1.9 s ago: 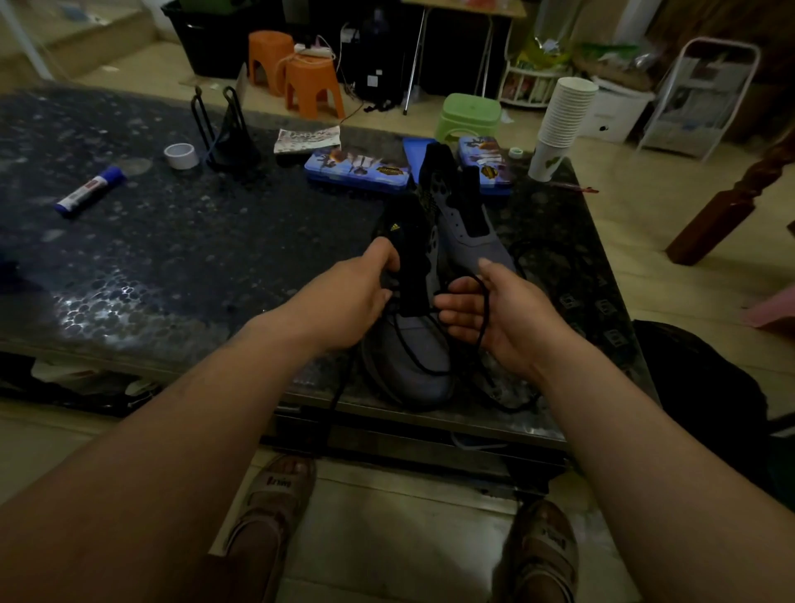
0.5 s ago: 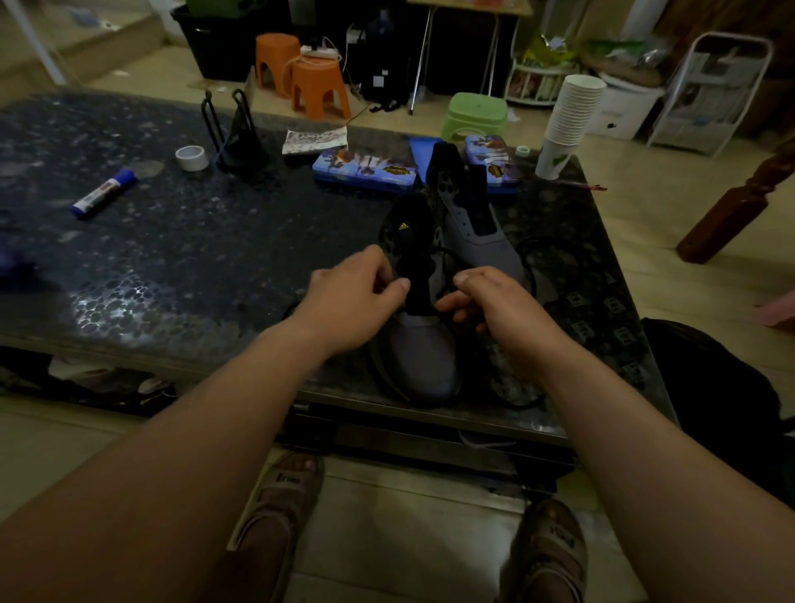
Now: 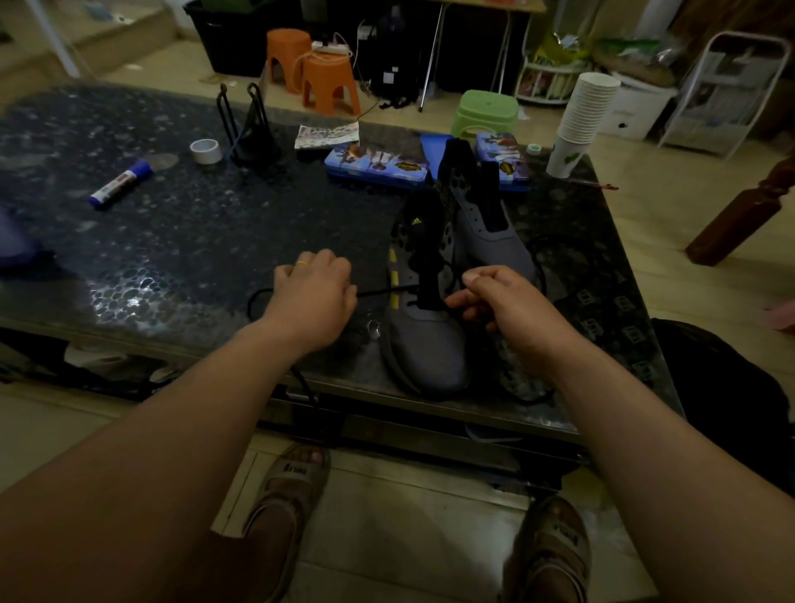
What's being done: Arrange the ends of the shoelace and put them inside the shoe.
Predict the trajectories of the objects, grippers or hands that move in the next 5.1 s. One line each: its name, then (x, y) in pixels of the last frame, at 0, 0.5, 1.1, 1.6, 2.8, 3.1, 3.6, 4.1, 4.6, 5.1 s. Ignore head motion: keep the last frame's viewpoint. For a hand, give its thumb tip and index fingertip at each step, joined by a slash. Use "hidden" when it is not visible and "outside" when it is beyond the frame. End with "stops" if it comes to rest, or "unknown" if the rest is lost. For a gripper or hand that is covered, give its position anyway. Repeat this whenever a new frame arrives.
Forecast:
gray sneaker with yellow stripes: (424, 302) (427, 301) (436, 294) (437, 284) (437, 284) (437, 284) (437, 284) (437, 284) (437, 284) (429, 294)
black shoelace: (397, 290) (387, 290) (433, 291) (430, 274) (430, 273) (431, 266) (420, 215) (362, 256) (377, 237) (403, 262)
left hand: (352, 283)/(343, 287) (309, 285)/(296, 278) (430, 305)/(404, 291) (384, 246)/(367, 269) (400, 242)/(389, 260) (404, 228)/(403, 233) (329, 197)/(328, 214) (352, 205)/(368, 192) (411, 259)/(413, 276) (386, 260)/(386, 280)
right hand: (469, 273)/(461, 279) (470, 278)/(462, 280) (447, 306)/(459, 327) (530, 265)/(521, 269) (511, 266)/(508, 282) (480, 270)/(487, 259) (496, 216)/(499, 236) (345, 268)/(357, 279) (392, 285)/(385, 302) (429, 255)/(433, 252)

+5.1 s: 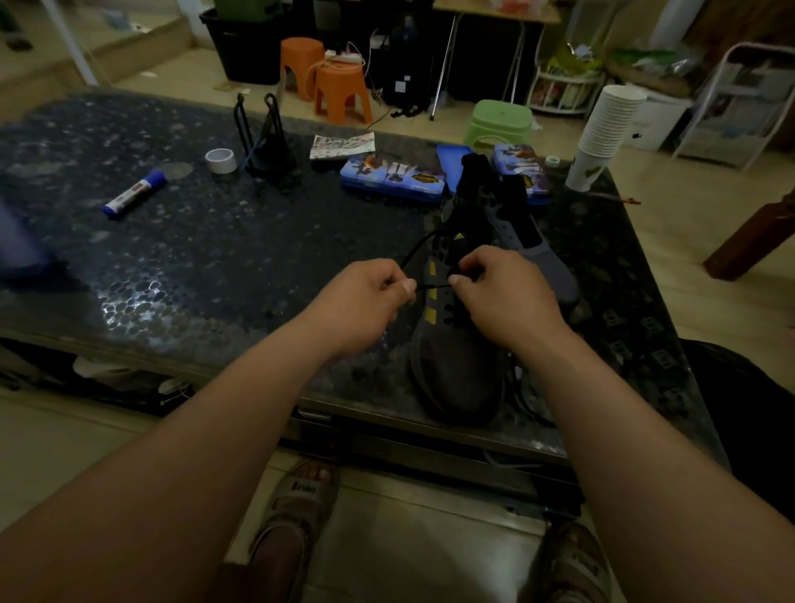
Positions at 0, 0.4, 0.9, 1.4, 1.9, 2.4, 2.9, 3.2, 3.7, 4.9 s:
gray sneaker with yellow stripes: (453, 317) (458, 298) (454, 316) (455, 316) (457, 317) (456, 319) (459, 317) (462, 316) stops
black shoelace: (426, 282) (416, 221) (427, 314) (434, 315) (440, 310) (446, 293) (478, 289) (484, 304) (503, 286) (499, 284)
left hand: (408, 279)/(408, 301) (394, 231)/(403, 239) (428, 292)/(425, 304) (429, 284)/(427, 297) (435, 286)/(433, 296) (450, 291)/(437, 293) (462, 322)/(435, 293) (470, 325)/(436, 295) (465, 322)/(429, 291) (473, 336)/(424, 356)
right hand: (452, 274)/(456, 271) (397, 346)/(399, 343) (468, 288)/(456, 288) (468, 292)/(455, 292) (465, 290)/(455, 288) (453, 292)/(448, 290) (533, 251)/(520, 255) (531, 238)/(530, 262) (575, 273)/(578, 283) (596, 259)/(593, 277)

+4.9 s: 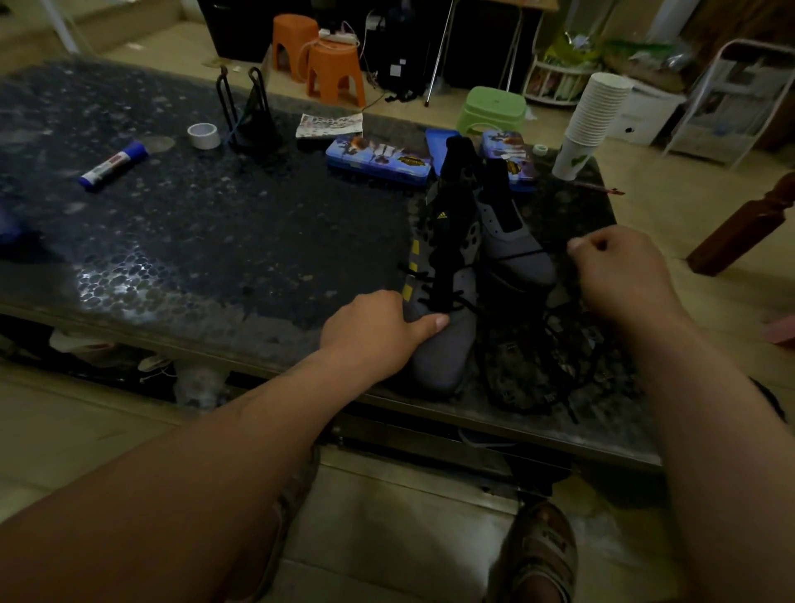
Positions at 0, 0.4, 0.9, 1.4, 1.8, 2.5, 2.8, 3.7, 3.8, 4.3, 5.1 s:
black shoelace: (476, 265) (428, 275) (414, 277) (469, 279) (476, 268) (486, 281) (477, 270) (479, 259) (452, 250) (475, 285) (458, 303)
left hand: (447, 314)/(398, 333) (406, 271)/(394, 249) (399, 253)/(404, 260) (445, 305)/(421, 250) (442, 305)/(421, 247) (478, 298)/(466, 297) (463, 241)/(461, 260) (467, 244)/(454, 262) (389, 226)/(377, 246) (482, 286)/(465, 293) (468, 262)/(455, 279)
right hand: (569, 241)/(566, 260) (440, 272)/(432, 258) (444, 266)/(447, 266) (515, 265)/(519, 289) (544, 245)/(541, 250) (495, 271)/(495, 284) (499, 257)/(495, 269) (494, 248)/(491, 253) (522, 251)/(517, 260) (484, 252)/(459, 270) (462, 286)/(460, 298)

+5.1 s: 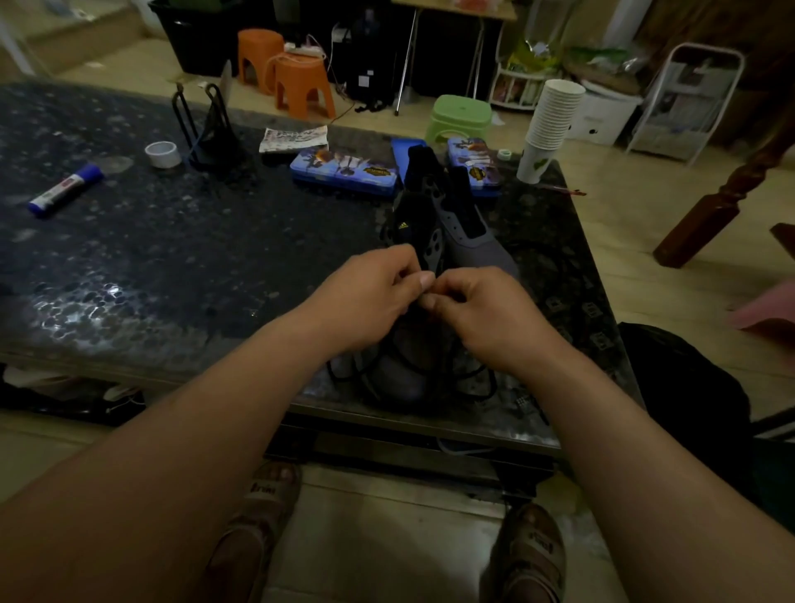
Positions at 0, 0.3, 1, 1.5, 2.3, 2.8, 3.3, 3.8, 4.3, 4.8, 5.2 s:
black shoelace: (422, 313) (421, 307) (415, 313) (435, 284) (429, 316) (398, 317) (427, 315) (423, 324) (420, 302) (401, 270) (385, 271)
left hand: (429, 272)/(417, 289) (408, 266)/(406, 282) (427, 283)/(422, 294) (432, 275)/(431, 289) (428, 275)/(430, 280) (366, 239)/(375, 241) (421, 280)/(398, 289) (403, 276)/(407, 285) (426, 285)/(410, 280) (366, 245)/(363, 257) (316, 211)/(314, 220)
right hand: (425, 295)/(424, 308) (444, 277)/(442, 287) (448, 275)/(450, 288) (448, 269)/(449, 280) (437, 274)/(446, 279) (425, 286)/(446, 280) (458, 278)/(459, 278) (421, 289)/(444, 283) (427, 287)/(448, 263) (430, 290)/(450, 277) (430, 292)/(452, 290)

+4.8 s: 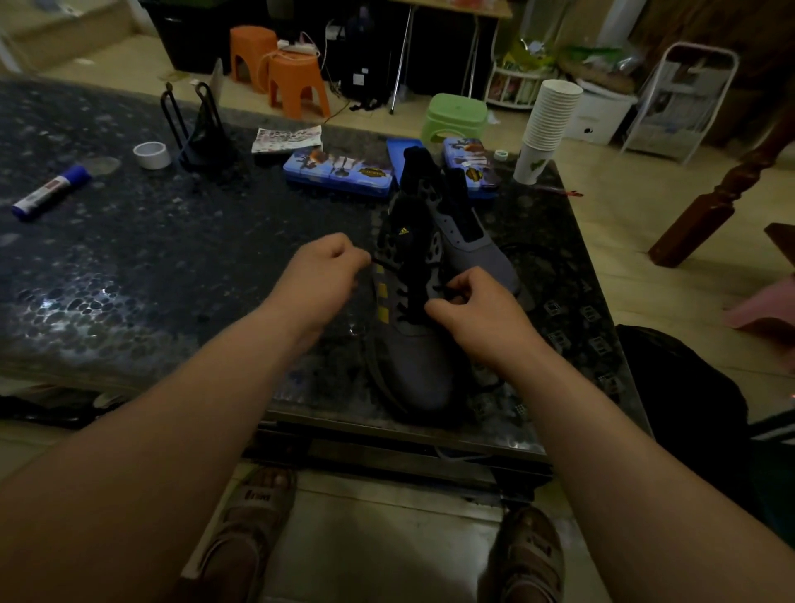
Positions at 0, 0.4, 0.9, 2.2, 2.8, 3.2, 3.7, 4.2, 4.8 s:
gray sneaker with yellow stripes: (411, 320) (410, 321) (411, 322) (404, 332) stops
black shoelace: (397, 276) (381, 277) (401, 285) (395, 292) (388, 290) (393, 297) (400, 298) (417, 289) (402, 261)
left hand: (361, 250)/(358, 264) (310, 215)/(307, 225) (366, 274)/(366, 288) (374, 253)/(365, 282) (341, 244)/(330, 256) (345, 259)/(330, 275) (327, 294)/(310, 309) (390, 263)/(395, 229) (356, 246)/(334, 270)
right hand: (428, 297)/(448, 283) (428, 298)/(450, 296) (417, 339)/(453, 330) (435, 285)/(455, 291) (452, 294)/(472, 324) (469, 255)/(476, 294) (478, 243)/(464, 240) (446, 248)/(442, 246) (464, 236)/(463, 250)

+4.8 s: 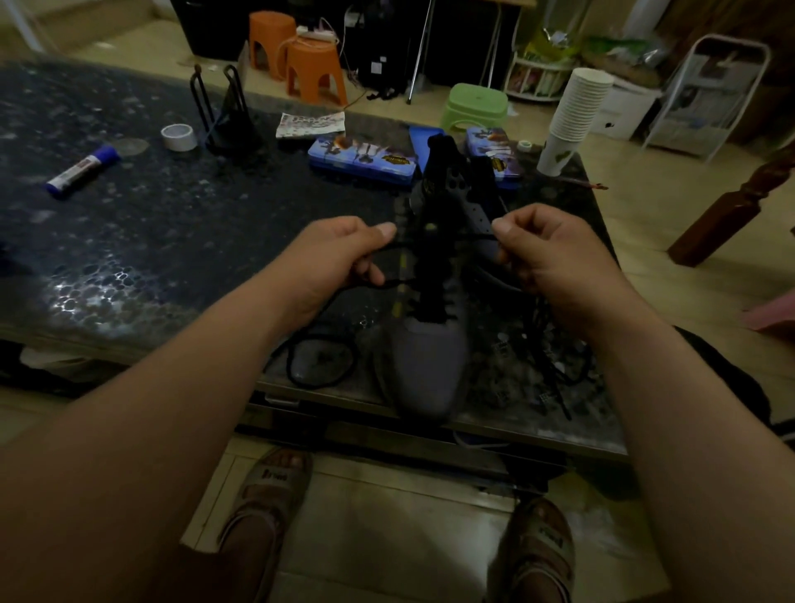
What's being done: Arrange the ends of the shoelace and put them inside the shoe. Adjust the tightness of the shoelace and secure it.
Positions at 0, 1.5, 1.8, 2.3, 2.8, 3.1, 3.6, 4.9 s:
black shoelace: (435, 245) (419, 283) (421, 287) (428, 276) (429, 286) (422, 289) (431, 294) (404, 302)
left hand: (390, 229)/(368, 252) (429, 227)/(426, 243) (414, 234)/(410, 249) (416, 214)/(413, 232) (415, 231)/(419, 247) (421, 235)/(429, 242) (421, 276)/(426, 281) (370, 217)/(372, 228)
right hand: (498, 222)/(496, 236) (439, 226)/(435, 226) (464, 206)/(459, 210) (438, 238)/(448, 236) (467, 230)/(451, 232) (464, 226)/(450, 232) stops

